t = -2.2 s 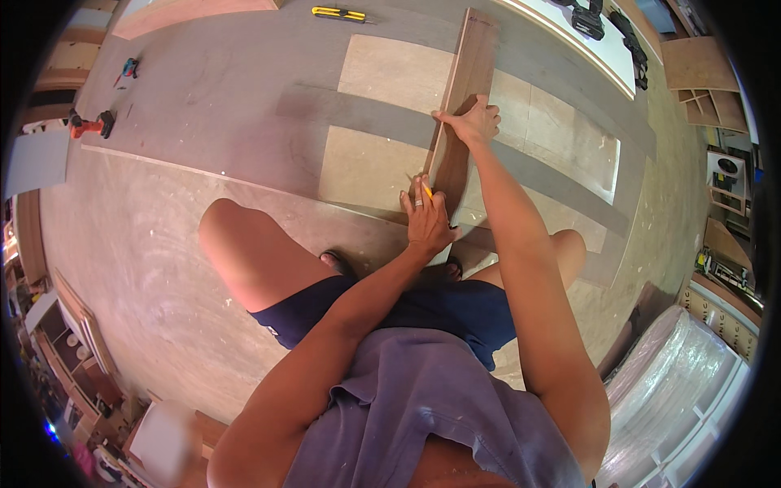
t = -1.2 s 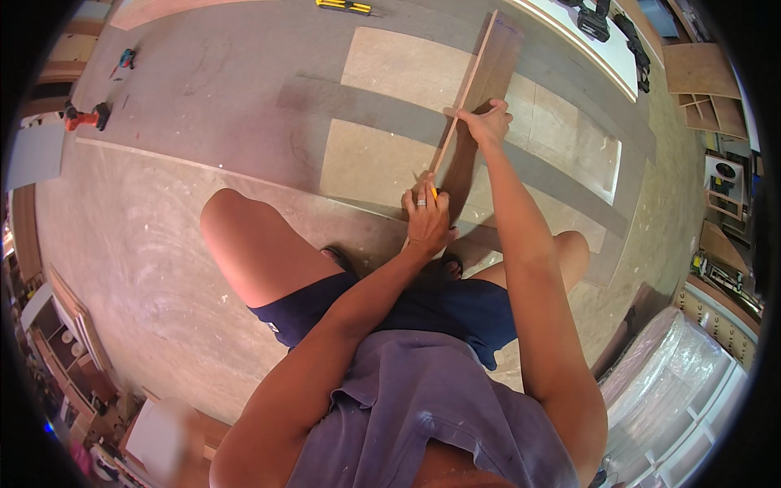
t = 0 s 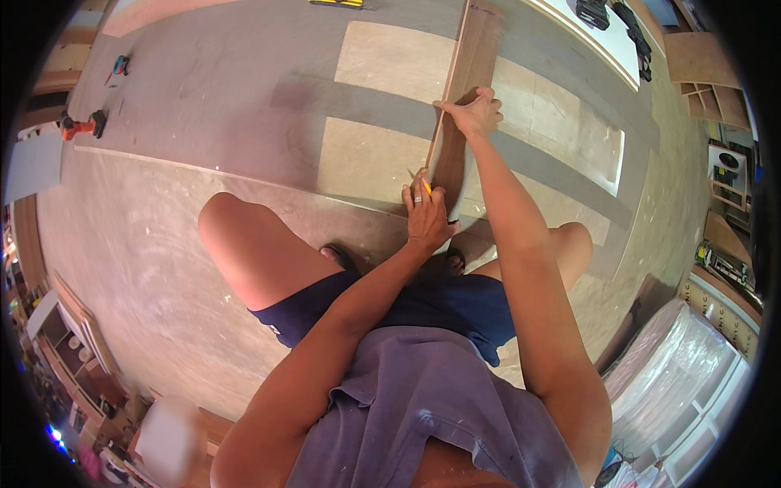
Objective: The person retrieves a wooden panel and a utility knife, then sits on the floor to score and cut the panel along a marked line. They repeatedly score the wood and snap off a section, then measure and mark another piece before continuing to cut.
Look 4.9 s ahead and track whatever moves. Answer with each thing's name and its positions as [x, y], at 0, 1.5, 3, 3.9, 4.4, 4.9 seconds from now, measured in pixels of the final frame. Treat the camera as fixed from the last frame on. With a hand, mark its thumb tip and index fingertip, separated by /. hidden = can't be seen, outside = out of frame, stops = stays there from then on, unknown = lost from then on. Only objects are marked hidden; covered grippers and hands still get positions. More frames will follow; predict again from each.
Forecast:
yellow pencil: [425, 184] [439, 186] [434, 184] [354, 109] [244, 64] [244, 64]
yellow and black utility knife: [337, 2] [337, 2] [337, 2] [337, 2] [337, 2] [372, 38]
left hand: [457, 225]/[442, 193] [452, 225]/[437, 189] [452, 225]/[438, 190] [359, 115]/[350, 99] [307, 27]/[313, 10] [381, 44]/[377, 39]
right hand: [439, 105]/[479, 93] [438, 101]/[477, 84] [439, 101]/[478, 81] [447, 169]/[453, 106] unknown

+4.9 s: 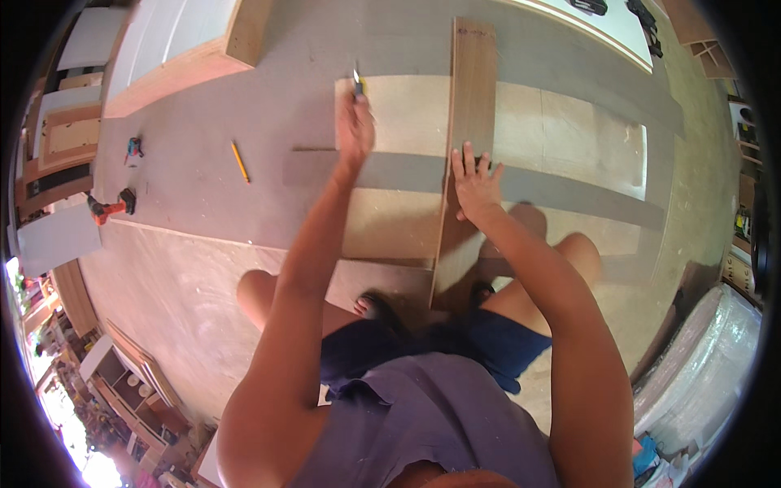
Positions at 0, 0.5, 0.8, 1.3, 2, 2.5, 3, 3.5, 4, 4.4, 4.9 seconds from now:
yellow and black utility knife: [359, 95] [437, 184] [435, 198] [431, 231] [436, 195] [430, 226] [435, 192] [426, 234] [436, 191] [427, 227] [432, 219]
left hand: [369, 101]/[365, 93] [442, 185]/[430, 180] [445, 182]/[431, 175] [440, 221]/[428, 214] [447, 180]/[433, 174] [440, 216]/[430, 206] [444, 176]/[429, 169] [440, 221]/[430, 213] [448, 176]/[433, 172] [442, 210]/[432, 199] [445, 201]/[432, 190]

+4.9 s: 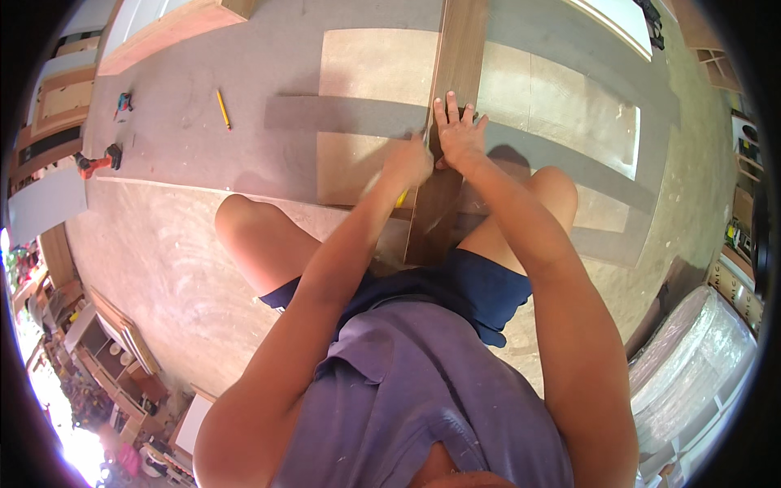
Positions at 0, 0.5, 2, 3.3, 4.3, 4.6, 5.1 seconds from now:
yellow and black utility knife: [412, 168] [293, 135] [418, 140] [293, 113] outside [416, 47] [431, 161]
short gray laminate offcut: [347, 115] [351, 109] [348, 113] [351, 103] outside hidden hidden
left hand: [426, 151]/[415, 141] [288, 115]/[288, 122] [429, 125]/[415, 118] [301, 101]/[293, 105] outside [432, 19]/[421, 24] [449, 183]/[407, 144]
right hand: [444, 162]/[441, 99] [445, 164]/[444, 97] [444, 164]/[441, 98] [437, 160]/[440, 97] [429, 155]/[429, 95] [431, 153]/[433, 95] [519, 111]/[529, 101]

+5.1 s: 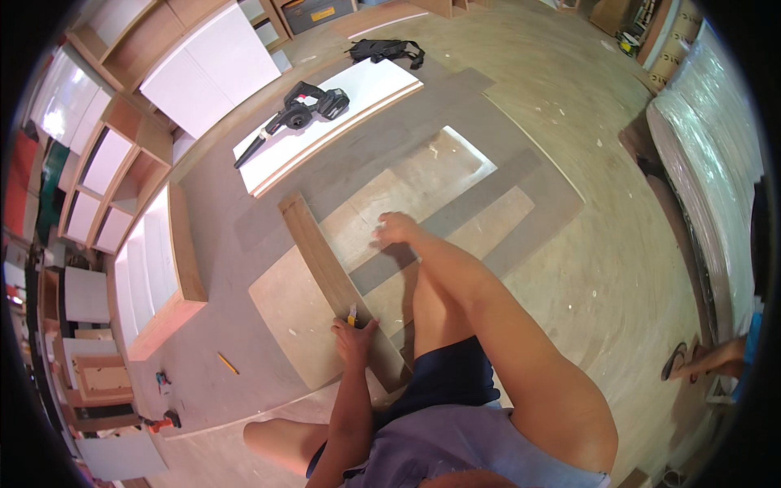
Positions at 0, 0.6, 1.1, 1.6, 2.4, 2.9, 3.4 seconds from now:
long brown wooden plank: [338, 290] [316, 283] [346, 195] [350, 158] stops
yellow and black utility knife: [353, 321] [329, 346] [323, 221] [301, 229] [297, 223] stops
long gray laminate strip: [449, 217] [449, 217] [449, 217] [449, 217] [421, 237] [410, 254] [318, 211]
left hand: [378, 323]/[336, 322] [346, 337]/[337, 331] [340, 240]/[321, 209] [326, 223]/[314, 209] [393, 287]/[373, 258] [371, 294]/[361, 281] [273, 302]/[265, 291]
right hand: [374, 240]/[380, 225] [427, 245]/[436, 225] [430, 247]/[441, 228] [433, 243]/[444, 221] [434, 234]/[447, 207] [444, 223]/[466, 203] [435, 245]/[441, 227]

